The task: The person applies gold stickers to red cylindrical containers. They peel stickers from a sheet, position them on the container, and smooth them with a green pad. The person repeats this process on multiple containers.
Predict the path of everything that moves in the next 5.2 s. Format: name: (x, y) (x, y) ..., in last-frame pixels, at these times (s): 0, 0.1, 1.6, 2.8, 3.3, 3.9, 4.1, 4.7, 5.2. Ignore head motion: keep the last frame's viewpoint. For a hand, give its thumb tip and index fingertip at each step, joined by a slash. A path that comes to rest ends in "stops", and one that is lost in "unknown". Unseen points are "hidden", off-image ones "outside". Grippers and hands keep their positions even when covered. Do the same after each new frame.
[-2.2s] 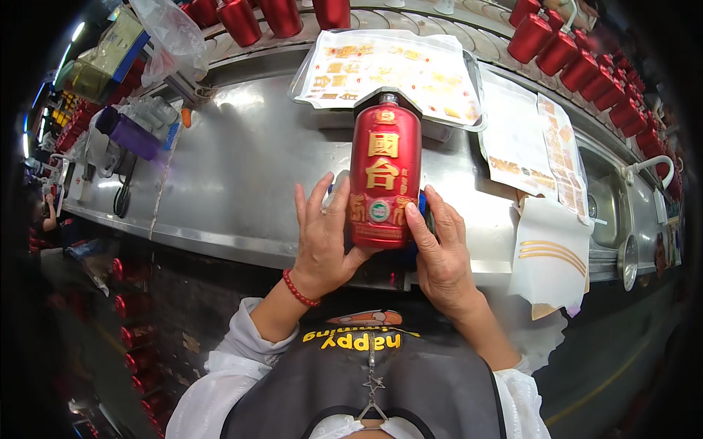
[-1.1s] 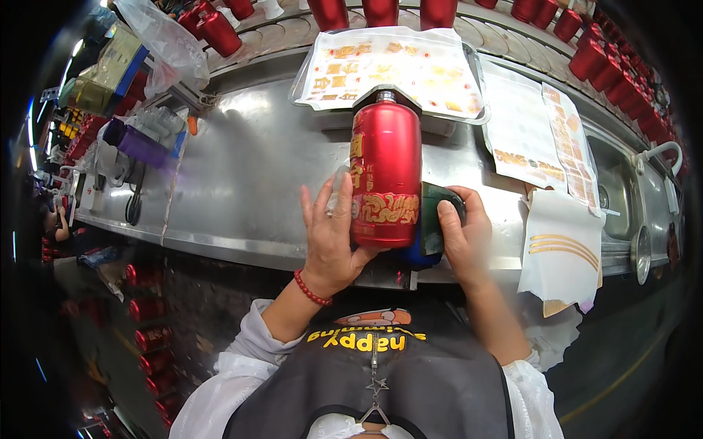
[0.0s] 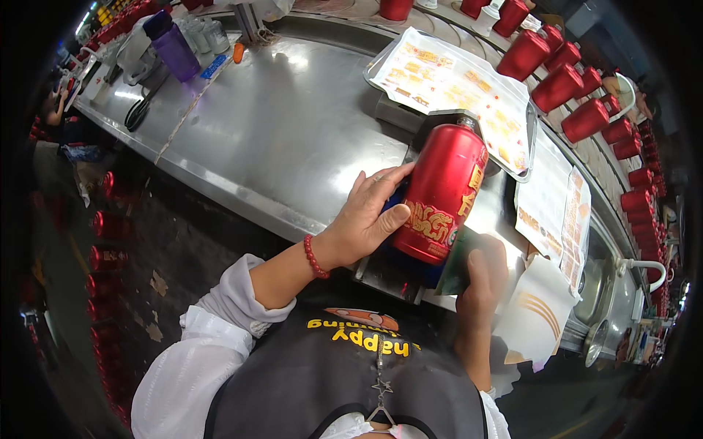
dark green smoothing pad: (457, 263) (456, 261) (457, 269) (452, 273) (452, 271) (454, 269) (466, 250) (447, 234) (474, 252)
left hand: (408, 213)/(408, 164) (408, 209)/(407, 164) (397, 210)/(402, 207) (402, 207)/(399, 207) (397, 203)/(394, 200) (410, 258)/(409, 203) (409, 253)/(399, 182) (423, 254)/(414, 177) (415, 261)/(408, 180)
right hand: (474, 248)/(474, 233) (473, 248)/(474, 235) (470, 261)/(471, 245) (461, 266)/(464, 250) (463, 265)/(464, 248) (465, 258)/(466, 244) (479, 242)/(481, 231) (449, 247)/(444, 219) (483, 235)/(485, 236)

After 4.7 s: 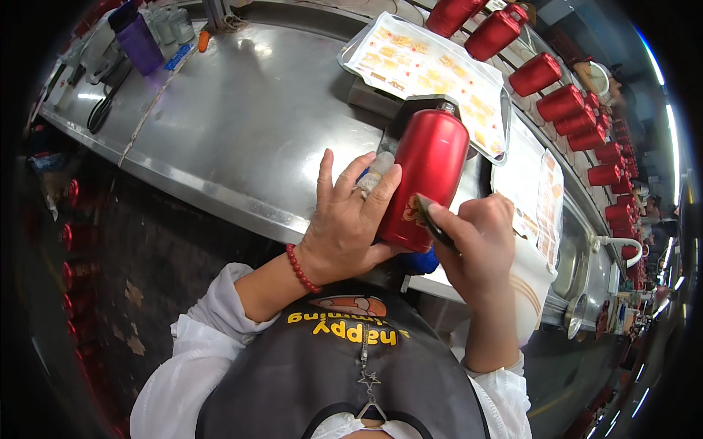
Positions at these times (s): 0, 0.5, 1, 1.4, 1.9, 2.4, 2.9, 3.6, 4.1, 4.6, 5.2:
red bottle with gold lettering: (425, 176) (421, 178) (423, 172) (422, 177) (422, 178) (421, 177) (421, 176) (423, 170) (425, 178) (420, 178) (410, 174)
dark green smoothing pad: (435, 223) (457, 238) (443, 241) (457, 232) (453, 236) (451, 238) (456, 239) (463, 240) (465, 203) (445, 226) (425, 225)
left hand: (407, 243)/(398, 165) (399, 250)/(390, 168) (388, 237)/(430, 230) (392, 246)/(410, 179) (393, 247)/(409, 175) unknown
right hand: (436, 236)/(433, 209) (465, 222)/(467, 222) (453, 226)/(452, 222) (458, 230)/(471, 210) (429, 247)/(422, 220) (428, 248)/(423, 223) (450, 247)/(446, 220) (466, 238)/(489, 208) (476, 187)/(477, 180) (455, 211)/(457, 206) (436, 208)/(439, 197)

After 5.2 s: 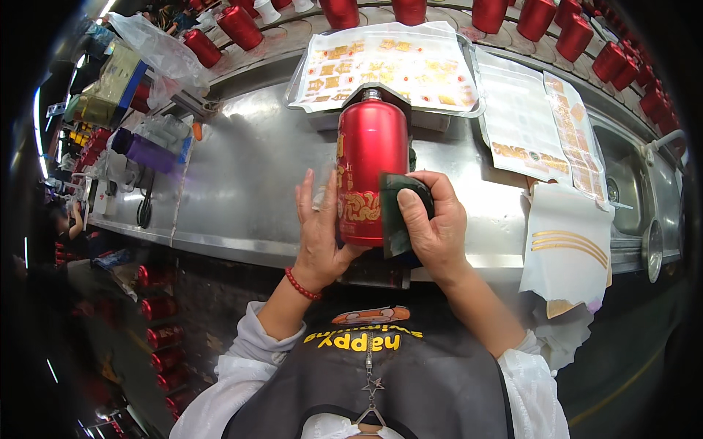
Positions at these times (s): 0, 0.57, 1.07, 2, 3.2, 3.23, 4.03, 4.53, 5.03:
dark green smoothing pad: (400, 213) (393, 233) (388, 266) (400, 217) (411, 218) (411, 218) (413, 220) (409, 221) (531, 206)
left hand: (376, 244)/(333, 172) (383, 242)/(337, 165) (389, 239)/(339, 163) (401, 236)/(342, 159) (360, 231)/(357, 208) (360, 230)/(358, 208) (359, 232)/(360, 213) (370, 251)/(367, 216) (366, 237)/(337, 186)
right hand: (401, 192)/(408, 179) (412, 236)/(408, 221) (408, 264)/(394, 253) (393, 190)/(401, 183) (406, 190)/(416, 189) (406, 190)/(416, 189) (407, 192)/(418, 190) (405, 195)/(415, 192) (531, 233)/(518, 211)

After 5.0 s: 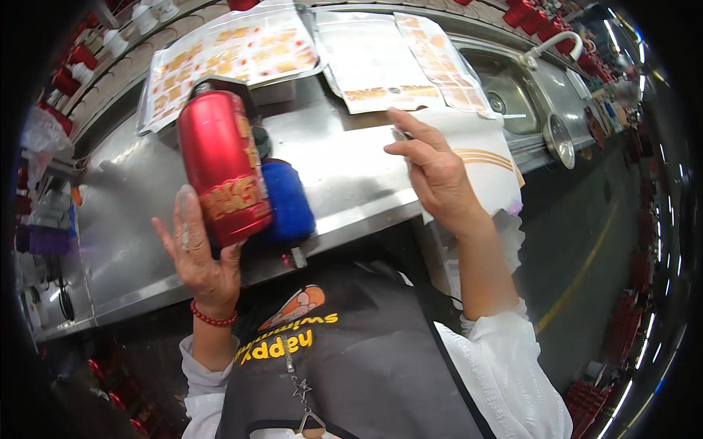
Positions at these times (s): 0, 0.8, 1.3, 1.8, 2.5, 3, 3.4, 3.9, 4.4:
dark green smoothing pad: (401, 137) hidden hidden (350, 201) hidden hidden hidden hidden hidden
thin gold sticker strip: (479, 161) (459, 175) (449, 182) (402, 177) (303, 213) (301, 207) stops
left hand: (240, 235)/(192, 196) (386, 222)/(397, 201) (366, 238)/(377, 216) (248, 235)/(201, 199) (238, 237)/(227, 238) (226, 227)/(217, 228) (234, 223)/(207, 213) (246, 220)/(204, 209) (235, 229)/(205, 215)
right hand: (411, 163)/(388, 147) (448, 185)/(446, 170) (456, 182)/(458, 180) (369, 202)/(369, 201) (274, 219)/(284, 212) (277, 208)/(291, 205) (284, 207)/(297, 204) stops

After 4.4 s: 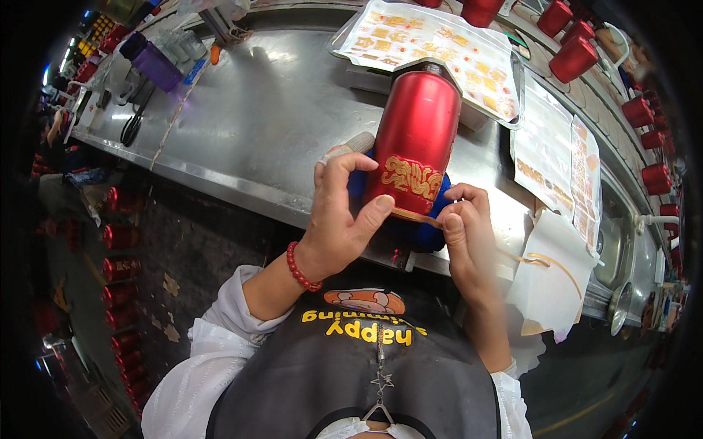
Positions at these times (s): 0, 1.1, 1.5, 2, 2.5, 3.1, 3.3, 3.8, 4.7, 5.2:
thin gold sticker strip: (457, 229) (439, 230) (440, 228) (432, 224) (423, 219) (439, 226) (418, 218) (438, 225) (418, 217) (423, 219)
left hand: (387, 204)/(369, 171) (375, 229)/(388, 237) (398, 222)/(417, 221) (373, 228)/(381, 238) (379, 212)/(388, 200) (400, 223)/(422, 219) (378, 214)/(389, 201) (394, 230)/(403, 237) (398, 214)/(419, 190) (394, 202)/(381, 138)
right hand: (434, 219)/(441, 225) (445, 232)/(450, 233) (445, 236)/(453, 238) (454, 233)/(462, 236) (450, 232)/(458, 234) (453, 232)/(461, 237) (446, 228)/(454, 234) (450, 226)/(454, 233) (439, 229)/(449, 230) (459, 228)/(469, 233)

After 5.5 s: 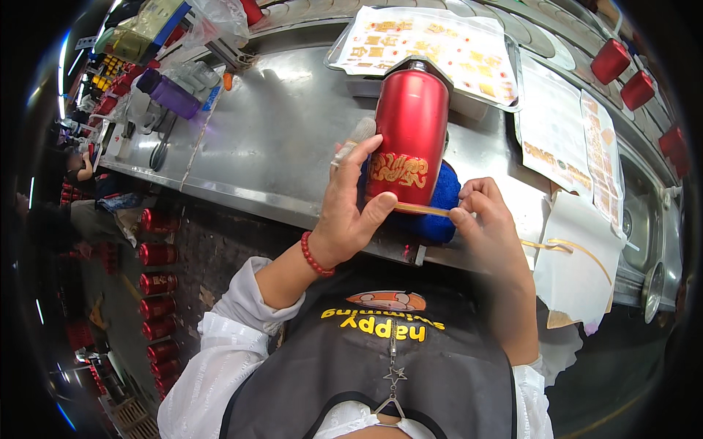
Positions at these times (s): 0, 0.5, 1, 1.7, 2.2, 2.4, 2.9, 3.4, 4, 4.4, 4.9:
thin gold sticker strip: (421, 210) (442, 215) (413, 209) (410, 209) (415, 209) (408, 208) (403, 207) (400, 206) (396, 205) (411, 209) (411, 208)
left hand: (392, 197)/(374, 141) (403, 218)/(424, 203) (395, 209)/(386, 155) (378, 196)/(366, 137) (392, 197)/(368, 134) (403, 218)/(376, 138) (406, 215)/(376, 138) (406, 214)/(374, 139) (386, 212)/(357, 141) (406, 201)/(367, 131) (406, 196)/(367, 127)
right hand: (450, 213)/(463, 219) (452, 215)/(464, 221) (446, 219)/(458, 223) (450, 225)/(461, 227) (454, 219)/(465, 223) (449, 217)/(460, 222) (437, 215)/(450, 217) (432, 215)/(447, 216) (437, 221)/(443, 212) (431, 232)/(426, 202) (429, 234)/(423, 201)

